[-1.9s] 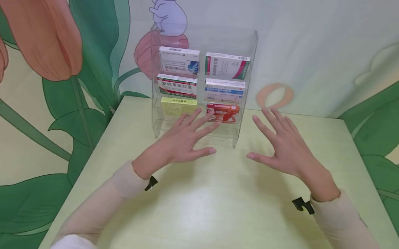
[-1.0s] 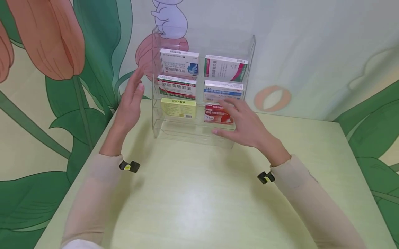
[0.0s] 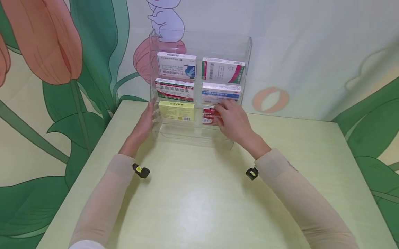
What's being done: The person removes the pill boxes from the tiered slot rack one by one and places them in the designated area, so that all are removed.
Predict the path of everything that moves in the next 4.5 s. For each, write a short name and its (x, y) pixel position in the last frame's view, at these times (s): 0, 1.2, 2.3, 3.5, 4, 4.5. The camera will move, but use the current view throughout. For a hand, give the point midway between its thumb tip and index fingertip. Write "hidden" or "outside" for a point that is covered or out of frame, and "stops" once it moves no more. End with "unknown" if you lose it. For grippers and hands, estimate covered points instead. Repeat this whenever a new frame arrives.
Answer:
red pill box: (216, 116) (224, 108) (267, 112) (254, 131) (254, 133) (252, 134)
right hand: (213, 115) (228, 108) (270, 111) (257, 130) stops

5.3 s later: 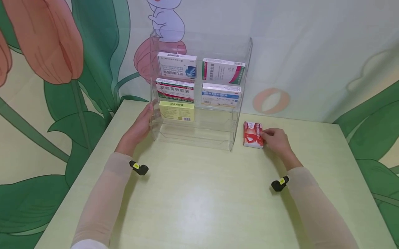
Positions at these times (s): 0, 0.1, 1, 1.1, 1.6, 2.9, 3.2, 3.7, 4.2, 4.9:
yellow pill box: (177, 111) (177, 111) (177, 111) (177, 111) (177, 111) (174, 113) (175, 110) (181, 106) (216, 106) (291, 102)
right hand: (257, 132) (257, 131) (212, 99) (201, 104) (182, 113) (183, 110) (184, 109) (192, 106) (227, 109) (290, 110)

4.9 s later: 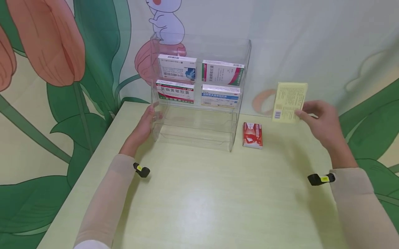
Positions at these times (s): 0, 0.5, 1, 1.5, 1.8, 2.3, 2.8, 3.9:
yellow pill box: (290, 102) (285, 125) (282, 135) (280, 137) stops
right hand: (289, 111) (285, 128) (282, 137) (281, 139) (281, 139) (281, 139) (285, 131) (239, 98)

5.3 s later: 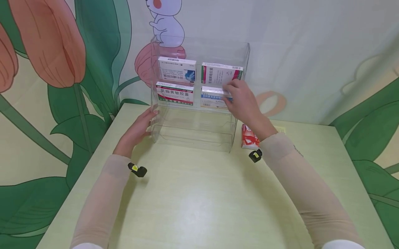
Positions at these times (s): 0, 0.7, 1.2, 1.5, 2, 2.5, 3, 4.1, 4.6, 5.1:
white pill box with blue stripe and orange edge: (217, 98) (221, 87) (257, 84) (290, 93) (313, 123) (307, 140) (306, 146) (307, 147) (303, 143) (303, 143)
right hand: (222, 97) (229, 88) (267, 88) (294, 99) (312, 127) (308, 141) (308, 145) (306, 146) (309, 131) (264, 99)

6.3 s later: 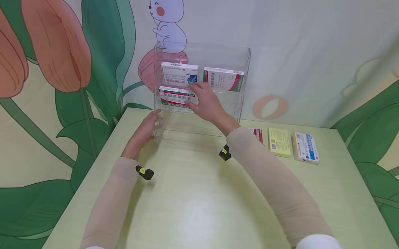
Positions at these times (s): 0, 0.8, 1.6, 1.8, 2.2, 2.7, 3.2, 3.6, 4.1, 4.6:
white, green and magenta pill box with large lettering: (177, 98) (176, 98) (188, 88) (202, 81) (246, 94) (274, 134) (259, 161) (258, 167) stops
right hand: (187, 97) (188, 99) (203, 94) (216, 91) (250, 107) (273, 145) (262, 169) (260, 176) (259, 175) (261, 171)

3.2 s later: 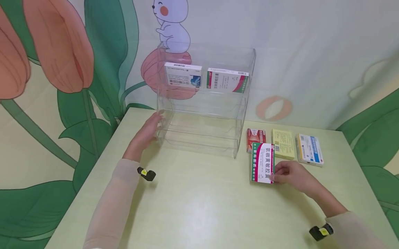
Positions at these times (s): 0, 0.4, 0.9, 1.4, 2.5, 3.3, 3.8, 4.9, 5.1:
white, green and magenta pill box with large lettering: (262, 163) (262, 170) stops
white pill box with green and magenta ends: (227, 80) (227, 80) (227, 80) (227, 80) (227, 80) (224, 79) (223, 74) (290, 114) (296, 134)
right hand: (265, 171) (264, 178) (263, 178) (265, 173) (230, 78) (225, 78) (227, 76) (294, 118) (297, 135)

